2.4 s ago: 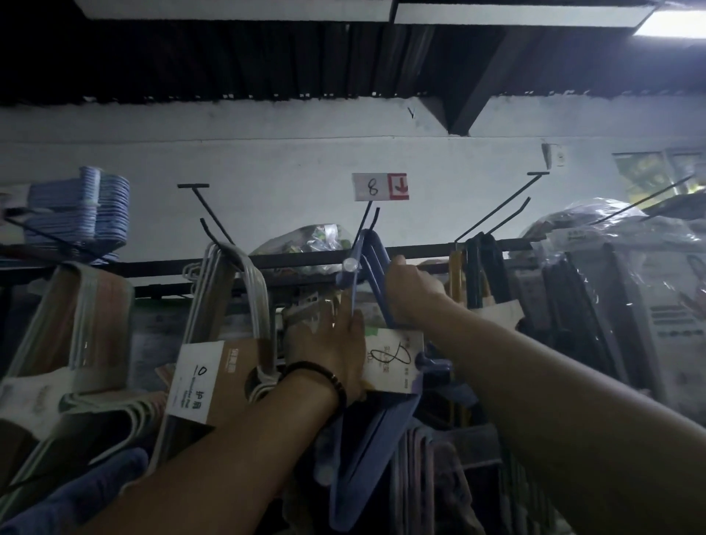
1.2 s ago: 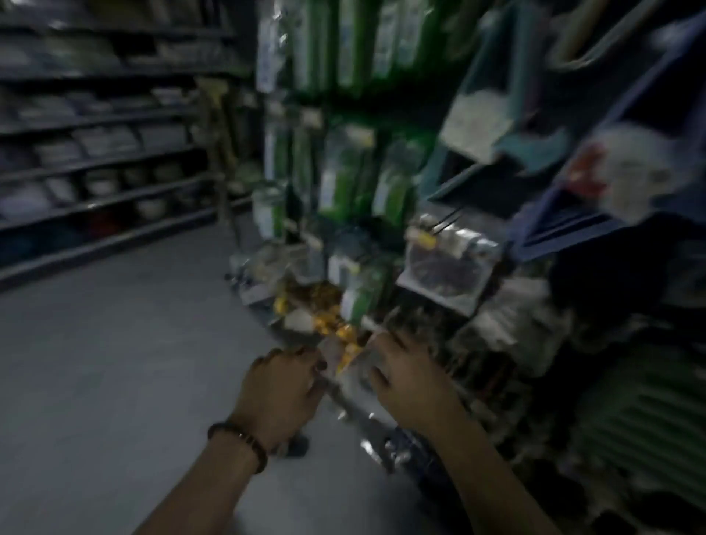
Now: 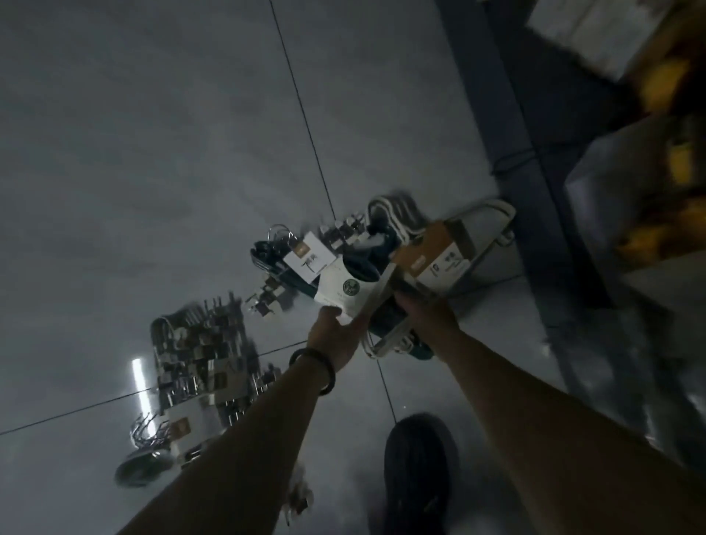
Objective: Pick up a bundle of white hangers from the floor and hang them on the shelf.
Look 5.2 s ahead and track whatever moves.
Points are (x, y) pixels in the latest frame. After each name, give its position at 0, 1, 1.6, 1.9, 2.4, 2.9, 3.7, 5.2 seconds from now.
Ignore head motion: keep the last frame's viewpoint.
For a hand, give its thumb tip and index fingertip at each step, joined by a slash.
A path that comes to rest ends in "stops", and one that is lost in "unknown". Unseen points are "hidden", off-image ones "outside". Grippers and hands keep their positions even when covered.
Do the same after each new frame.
white hanger bundle with brown label: (435, 260) (388, 308) (339, 381) (313, 377) (311, 358) hidden hidden hidden
dark green hanger bundle: (347, 290) (285, 356) (296, 440) (286, 452) (235, 435) hidden hidden hidden
left hand: (368, 313)/(344, 314) (273, 357)/(302, 374) (321, 428)/(322, 432) (282, 413)/(296, 418) (246, 459)/(246, 432) unknown
right hand: (393, 285)/(397, 296) (366, 375)/(355, 377) (359, 446)/(357, 439) outside/(291, 469) outside unknown

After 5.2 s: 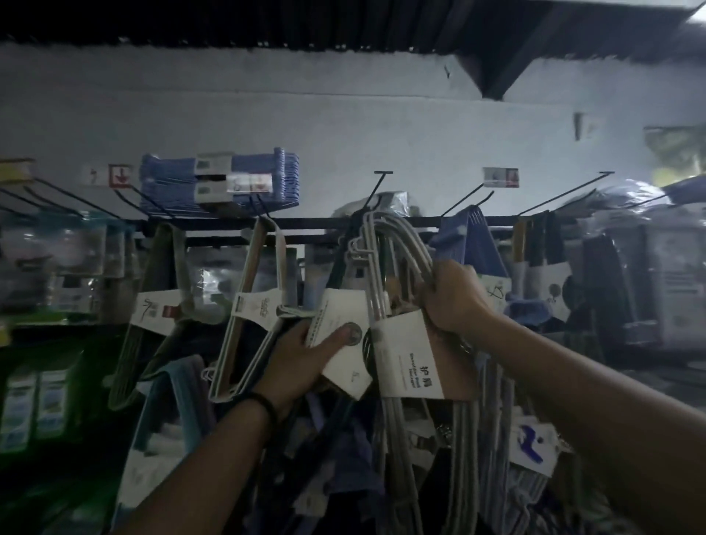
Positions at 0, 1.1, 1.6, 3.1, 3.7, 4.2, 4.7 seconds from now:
white hanger bundle with brown label: (417, 357) (372, 286) (365, 300) (364, 291) stops
dark green hanger bundle: (340, 344) (301, 263) (301, 271) (616, 306) (600, 280) (583, 283) (565, 291)
left hand: (353, 328)/(345, 326) (301, 242)/(279, 225) (300, 251)/(276, 239) (629, 301)/(612, 241) (603, 279)/(615, 229) (590, 280)/(585, 237) (563, 301)/(564, 253)
right hand: (424, 285)/(424, 293) (396, 236)/(397, 231) (391, 256)/(400, 252) (625, 243)/(626, 247) (612, 222)/(614, 224) (590, 231)/(590, 234) (565, 248)/(570, 245)

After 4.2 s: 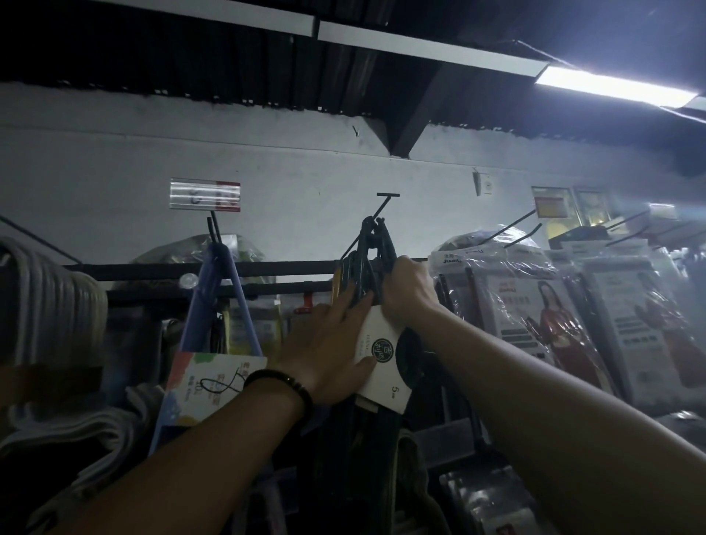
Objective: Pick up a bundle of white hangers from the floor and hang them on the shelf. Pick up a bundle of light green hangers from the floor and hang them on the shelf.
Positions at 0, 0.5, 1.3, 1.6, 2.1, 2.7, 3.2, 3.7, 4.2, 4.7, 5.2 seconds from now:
left hand: (375, 357)/(369, 288) (356, 389)/(359, 313) unknown
right hand: (392, 279)/(394, 284) (375, 304)/(385, 299) unknown

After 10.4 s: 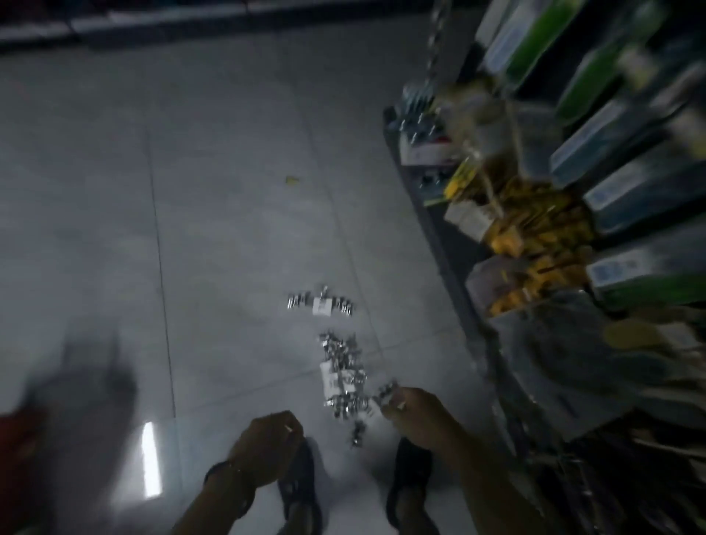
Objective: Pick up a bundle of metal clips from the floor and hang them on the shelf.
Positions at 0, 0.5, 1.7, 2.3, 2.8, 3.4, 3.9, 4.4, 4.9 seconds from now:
metal clip hanger bundle: (371, 410) (370, 408) (305, 411) (286, 413) (303, 376) outside outside hidden outside
metal clip hanger bundle: (336, 381) (336, 381) (333, 384) (332, 387) (365, 364) hidden hidden hidden hidden
right hand: (382, 409)/(394, 418) (379, 420)/(379, 406) (343, 382)/(352, 378) (350, 370)/(351, 370) (377, 343)/(374, 336) outside unknown

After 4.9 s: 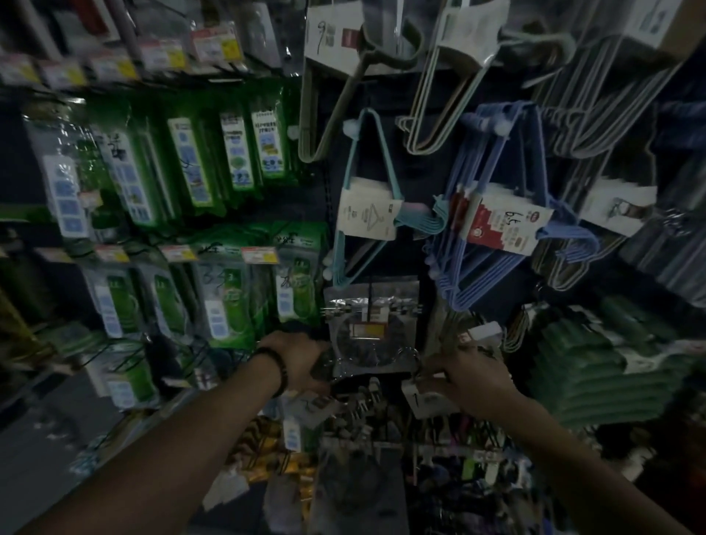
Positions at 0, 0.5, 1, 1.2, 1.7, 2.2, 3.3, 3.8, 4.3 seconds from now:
metal clip hanger bundle: (311, 406) (311, 390) (301, 361) (298, 363) (302, 355) (315, 373) (347, 394) (379, 365) (382, 347)
metal clip hanger bundle: (428, 397) (429, 381) (394, 368) (380, 360) (383, 344) (383, 308) (376, 317) stops
left hand: (335, 391)/(331, 344) (322, 351)/(355, 338) (312, 330)/(357, 307) (312, 331)/(356, 306) (310, 323)/(355, 305) (321, 356)/(354, 314) (347, 366)/(356, 310) (343, 347)/(359, 305) (344, 346)/(359, 304)
right hand: (420, 380)/(421, 380) (418, 371)/(425, 371) (392, 355)/(399, 354) (380, 348)/(379, 334) (380, 332)/(382, 325) (380, 313)/(381, 312) (356, 384)/(364, 389) (393, 359)/(394, 351) (390, 344)/(394, 336)

